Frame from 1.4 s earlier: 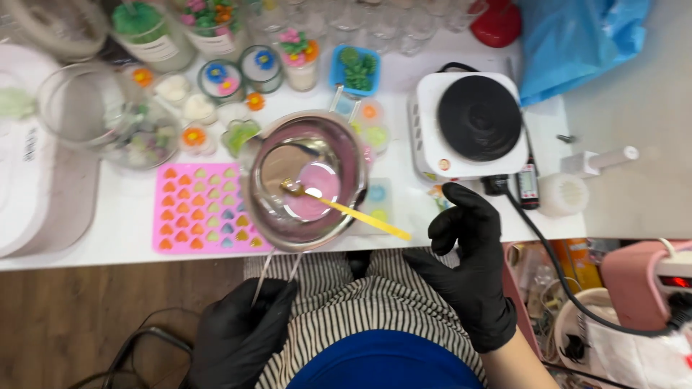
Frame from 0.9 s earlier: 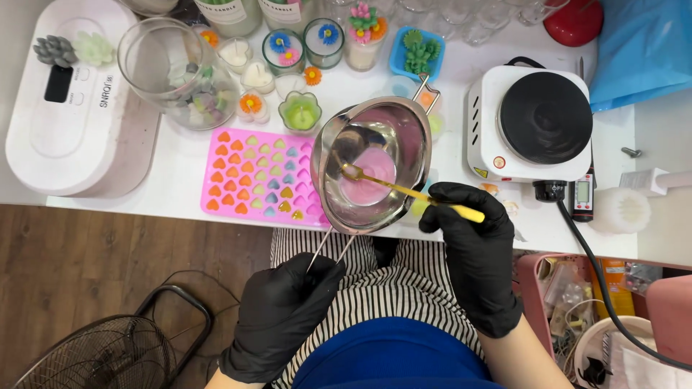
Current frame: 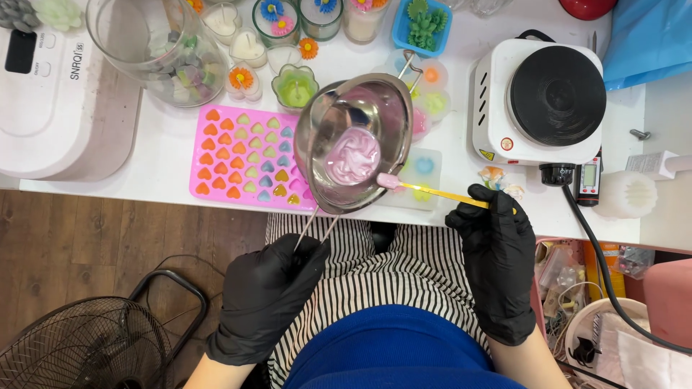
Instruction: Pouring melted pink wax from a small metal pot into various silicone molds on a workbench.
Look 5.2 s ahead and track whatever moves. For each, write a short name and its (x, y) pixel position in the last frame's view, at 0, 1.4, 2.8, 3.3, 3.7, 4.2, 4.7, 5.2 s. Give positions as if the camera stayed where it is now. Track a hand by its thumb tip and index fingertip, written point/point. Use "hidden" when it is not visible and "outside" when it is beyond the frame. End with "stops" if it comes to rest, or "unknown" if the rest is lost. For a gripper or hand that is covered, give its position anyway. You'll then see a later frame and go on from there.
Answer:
small steel melting pot: (353, 144) (335, 127) (342, 131) (341, 130) (340, 134) (346, 142) (372, 151) (373, 151)
long gold spoon: (443, 194) (462, 206) (457, 198) (458, 204) (454, 206) (465, 181) (450, 179) (438, 186)
left hand: (322, 256)/(313, 246) (310, 249)/(306, 239) (314, 248)/(307, 237) (313, 251)/(308, 236) (311, 252)/(307, 245) (318, 253)/(319, 252) (334, 264)/(326, 255) (334, 260)/(325, 251)
right hand: (504, 203)/(482, 193) (518, 221)/(502, 209) (517, 209)/(497, 198) (511, 219)/(497, 206) (508, 219)/(488, 207) (539, 201)/(518, 186) (502, 189)/(484, 177) (498, 191)/(472, 183)

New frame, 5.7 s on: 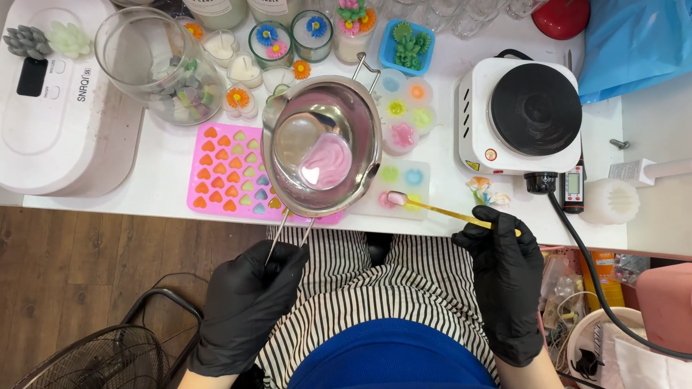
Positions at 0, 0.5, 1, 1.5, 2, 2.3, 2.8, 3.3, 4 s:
small steel melting pot: (322, 146) (322, 148) (354, 161) (335, 117) (380, 122) (373, 129) (361, 160) (264, 145) (279, 152)
long gold spoon: (452, 214) (449, 217) (422, 183) (428, 125) stops
crumpled wax-stained tissue: (488, 192) (488, 192) (479, 187) (471, 181) (462, 175) (454, 203) (444, 226) (426, 188) hidden
left hand: (302, 261)/(300, 257) (302, 263)/(302, 258) (314, 271)/(317, 274) (266, 252)/(275, 266) (310, 260)/(317, 274) (333, 268)/(340, 279) (337, 293)/(343, 294) (259, 304)/(267, 303) (270, 297)/(280, 298)
right hand: (508, 222)/(489, 212) (500, 228)/(485, 216) (451, 184)/(445, 163) (452, 211)/(456, 179) (488, 185)/(486, 156) (488, 187)/(473, 169) (443, 194)/(468, 170) (429, 202)/(428, 167) (415, 200)/(398, 179)

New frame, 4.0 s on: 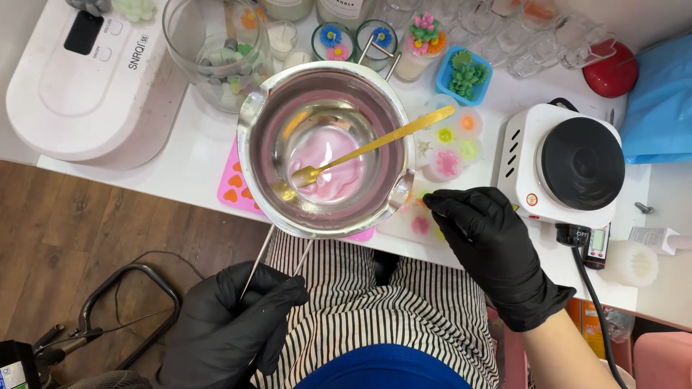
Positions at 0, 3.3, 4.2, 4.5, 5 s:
small steel melting pot: (325, 149) (379, 190) (413, 184) (369, 137) (311, 51)
long gold spoon: (374, 145) (374, 145) (494, 196) (482, 152) (427, 90)
left hand: (292, 291)/(300, 294) (337, 332)/(328, 333) (356, 303)/(345, 300) (318, 269)/(311, 252) (283, 203)/(267, 206)
right hand: (444, 222)/(433, 199) (564, 253)/(588, 232) (532, 207)/(515, 188) (514, 164)/(509, 152) (468, 105)/(455, 88)

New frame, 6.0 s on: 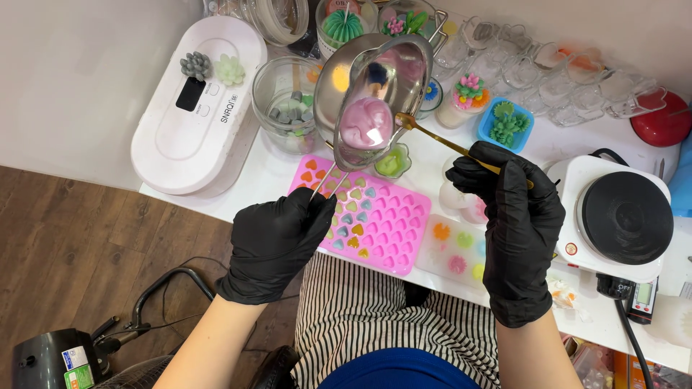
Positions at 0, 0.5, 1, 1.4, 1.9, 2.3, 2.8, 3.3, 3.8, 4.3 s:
small steel melting pot: (373, 102) (375, 105) (376, 106) (375, 108) (375, 110) (374, 110) (372, 108) (363, 90) (482, 151) (619, 246)
long gold spoon: (463, 151) (466, 156) (466, 157) (464, 158) (464, 157) (462, 155) (462, 154) (488, 154) (661, 218) outside
left hand: (330, 207)/(315, 206) (331, 207)/(316, 206) (330, 209)/(314, 209) (330, 211)/(311, 214) (329, 211)/(311, 213) (328, 212)/(311, 211) (325, 212)/(307, 211) (322, 212)/(314, 217) (404, 262)/(397, 270) (547, 304)/(521, 317)
right hand: (511, 170)/(486, 151) (512, 173)/(488, 156) (510, 175)/(486, 158) (507, 175)/(483, 158) (506, 173)/(483, 156) (502, 172)/(480, 155) (505, 170)/(480, 154) (542, 177)/(518, 157) outside outside

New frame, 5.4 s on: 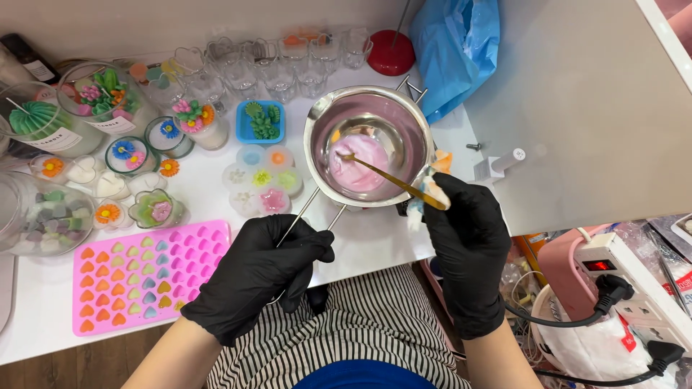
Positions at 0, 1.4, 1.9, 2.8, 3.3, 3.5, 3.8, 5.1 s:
small steel melting pot: (368, 146) (389, 136) (407, 120) stops
crumpled wax-stained tissue: (426, 197) (423, 233) (437, 229) (426, 207) stops
flower-shaped glass with green candle: (157, 210) (157, 210) (157, 210) (170, 212) (220, 275) (250, 292) (305, 302) (374, 288)
left hand: (325, 239)/(323, 260) (333, 204)/(352, 230) (203, 250)/(245, 250) (193, 222)/(136, 186) (217, 306)/(137, 249) (245, 330)/(181, 265) (302, 343)/(258, 270) (371, 320)/(357, 244)
right hand: (429, 210)/(441, 180) (444, 238)/(451, 214) (440, 230)/(456, 209) unknown

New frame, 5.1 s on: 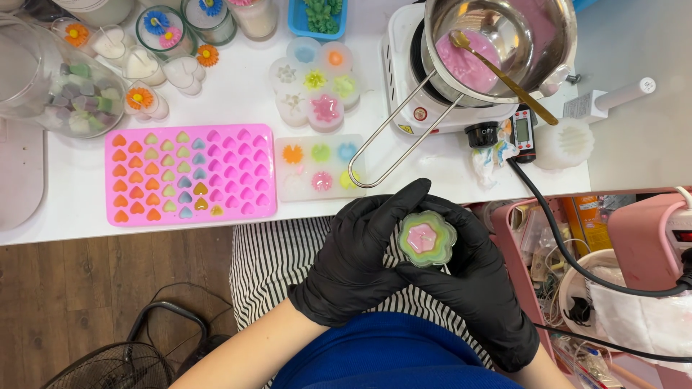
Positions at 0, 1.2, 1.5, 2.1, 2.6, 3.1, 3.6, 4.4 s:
flower-shaped glass with green candle: (426, 239) (434, 247) (439, 246) (428, 237) stops
left hand: (420, 271)/(422, 183) (430, 280)/(425, 190) (408, 264)/(425, 205) (390, 223)/(414, 211) (389, 219)/(413, 205) (388, 221)/(414, 201) (394, 223)/(419, 205) (394, 223)/(421, 201)
right hand: (405, 272)/(427, 207) (409, 276)/(438, 213) (419, 275)/(437, 207) (416, 277)/(430, 193) (413, 270)/(426, 196) (417, 268)/(427, 198) stops

